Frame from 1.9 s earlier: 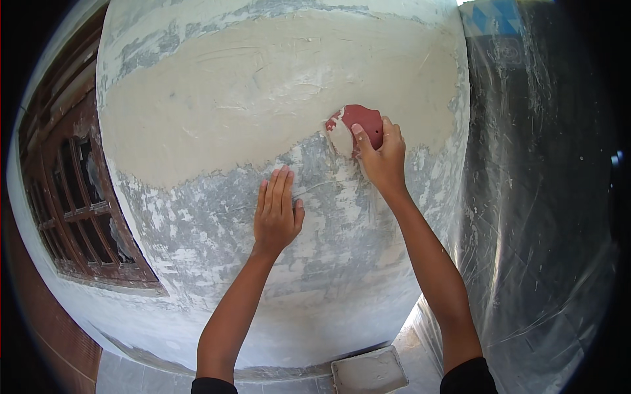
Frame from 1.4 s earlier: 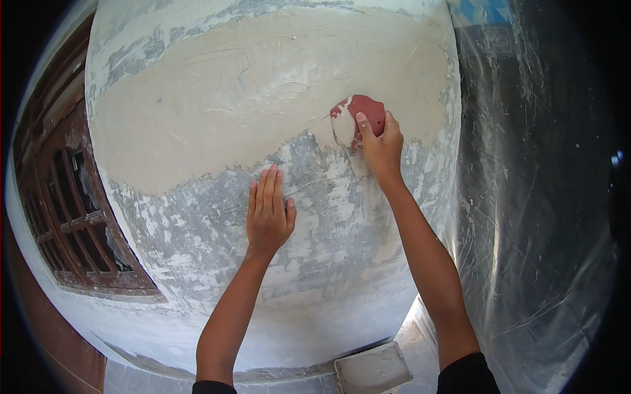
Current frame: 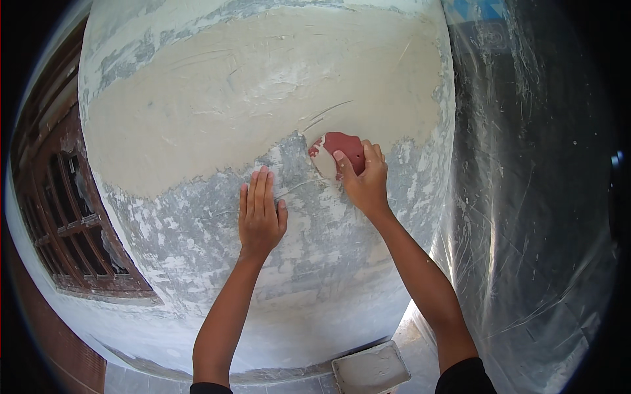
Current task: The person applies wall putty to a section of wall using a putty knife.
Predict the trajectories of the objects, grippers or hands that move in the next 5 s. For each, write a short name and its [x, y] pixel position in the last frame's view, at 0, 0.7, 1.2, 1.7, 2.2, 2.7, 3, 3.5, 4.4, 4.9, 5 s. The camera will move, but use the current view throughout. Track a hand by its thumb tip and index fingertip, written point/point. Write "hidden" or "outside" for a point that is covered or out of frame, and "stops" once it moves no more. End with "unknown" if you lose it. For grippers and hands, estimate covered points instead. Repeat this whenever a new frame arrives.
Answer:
red plastic putty scraper: [337, 156] [375, 135] [329, 125] [360, 108] [375, 115] [365, 115] [386, 113] [379, 115] [345, 137] [409, 136] [392, 134]
right hand: [354, 143]/[364, 141] [364, 133]/[373, 135] [341, 116]/[354, 116] [355, 104]/[363, 110] [370, 108]/[375, 115] [369, 111]/[378, 114] [385, 107]/[388, 111] [384, 107]/[390, 111] [364, 130]/[371, 131] [407, 131]/[409, 134] [395, 133]/[398, 136]

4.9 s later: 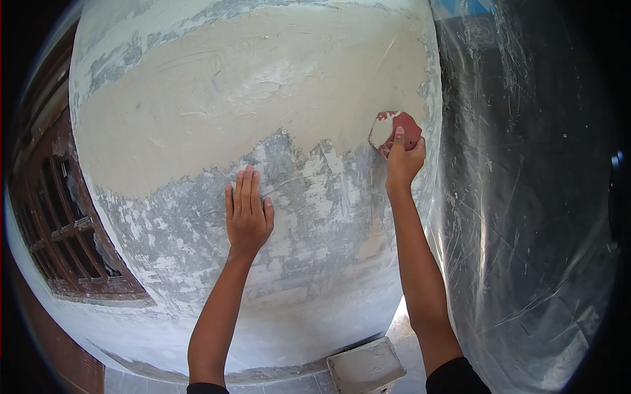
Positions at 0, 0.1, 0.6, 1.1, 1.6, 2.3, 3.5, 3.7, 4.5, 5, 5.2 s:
red plastic putty scraper: [394, 133] [377, 131] [355, 123] [364, 111] [320, 115] [312, 122] [341, 113] [359, 109] [339, 114] stops
right hand: [392, 128]/[394, 131] [380, 130]/[383, 133] [361, 123]/[367, 121] [372, 108]/[377, 109] [332, 109]/[342, 105] [321, 112]/[334, 105] [354, 105]/[360, 105] [356, 106]/[362, 107] [359, 102]/[364, 104] [351, 103]/[359, 103] [347, 107]/[356, 105]

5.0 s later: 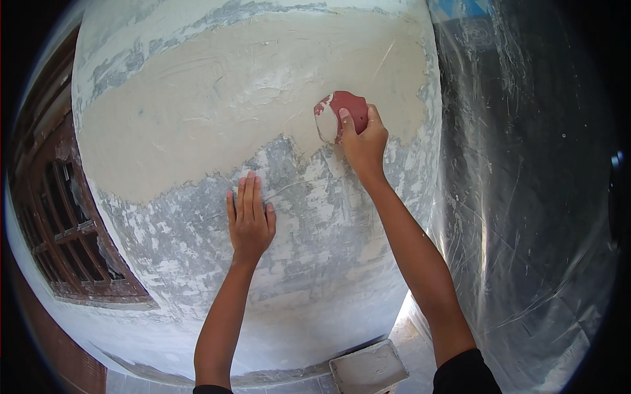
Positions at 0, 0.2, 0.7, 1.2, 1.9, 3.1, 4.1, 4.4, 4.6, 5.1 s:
red plastic putty scraper: [341, 116] [341, 116] [333, 120] [326, 119] [361, 113] [348, 134] [411, 181] [400, 244] [394, 294] [386, 373]
right hand: [352, 106]/[360, 106] [348, 110]/[357, 108] [352, 109]/[358, 109] [334, 112]/[343, 109] [354, 109]/[360, 108] [362, 128]/[366, 125] [420, 178]/[420, 176] [411, 240]/[407, 238] [403, 288]/[399, 287] [389, 367]/[390, 367]

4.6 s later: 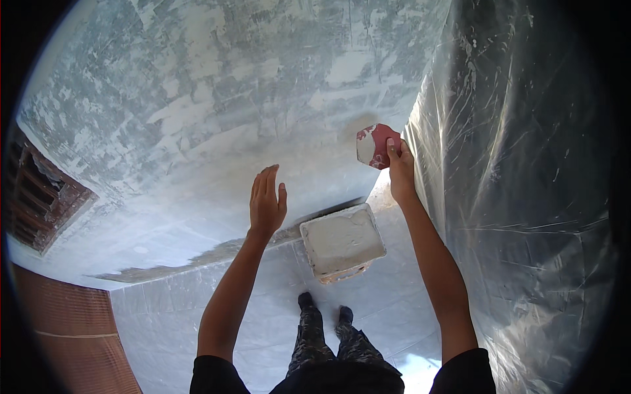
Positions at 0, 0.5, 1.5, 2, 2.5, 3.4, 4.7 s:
red plastic putty scraper: [378, 146] [361, 247] [340, 259] [340, 265] [343, 261] [353, 198] outside
left hand: [280, 186]/[276, 168] [307, 276]/[304, 268] [311, 273]/[306, 263] [311, 274]/[307, 263] [312, 274]/[307, 264] [270, 212]/[264, 197] [139, 41]/[123, 15]
right hand: [390, 140]/[384, 138] [365, 241]/[365, 241] [346, 261]/[341, 257] [345, 264]/[341, 261] [343, 258]/[341, 258] [362, 195]/[354, 189] outside

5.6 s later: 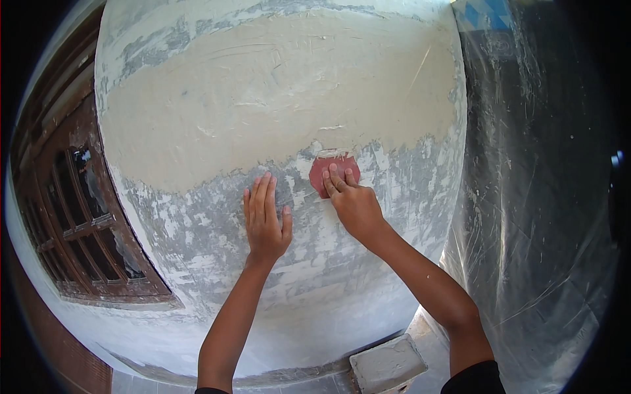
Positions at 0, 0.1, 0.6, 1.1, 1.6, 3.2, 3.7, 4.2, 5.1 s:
red plastic putty scraper: [334, 173] [336, 187] [344, 229] [364, 133] [375, 118] [380, 139] [359, 120] [380, 120] [399, 128]
right hand: [340, 195]/[328, 170] [342, 208]/[331, 185] [352, 243]/[342, 230] [361, 129]/[375, 127] [366, 112]/[375, 114] [382, 130]/[388, 132] [357, 110]/[367, 111] [379, 108]/[382, 117] [401, 116]/[399, 121]

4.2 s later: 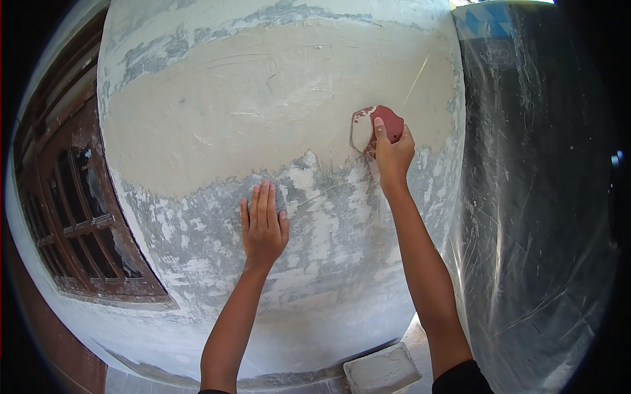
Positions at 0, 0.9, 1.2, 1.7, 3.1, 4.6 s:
red plastic putty scraper: [377, 130] [396, 138] [395, 140] [380, 151] [338, 138] [374, 127]
right hand: [376, 118]/[378, 127] [397, 126]/[396, 131] [391, 130]/[392, 135] [382, 143]/[388, 144] [340, 131]/[356, 126] [373, 119]/[382, 119]

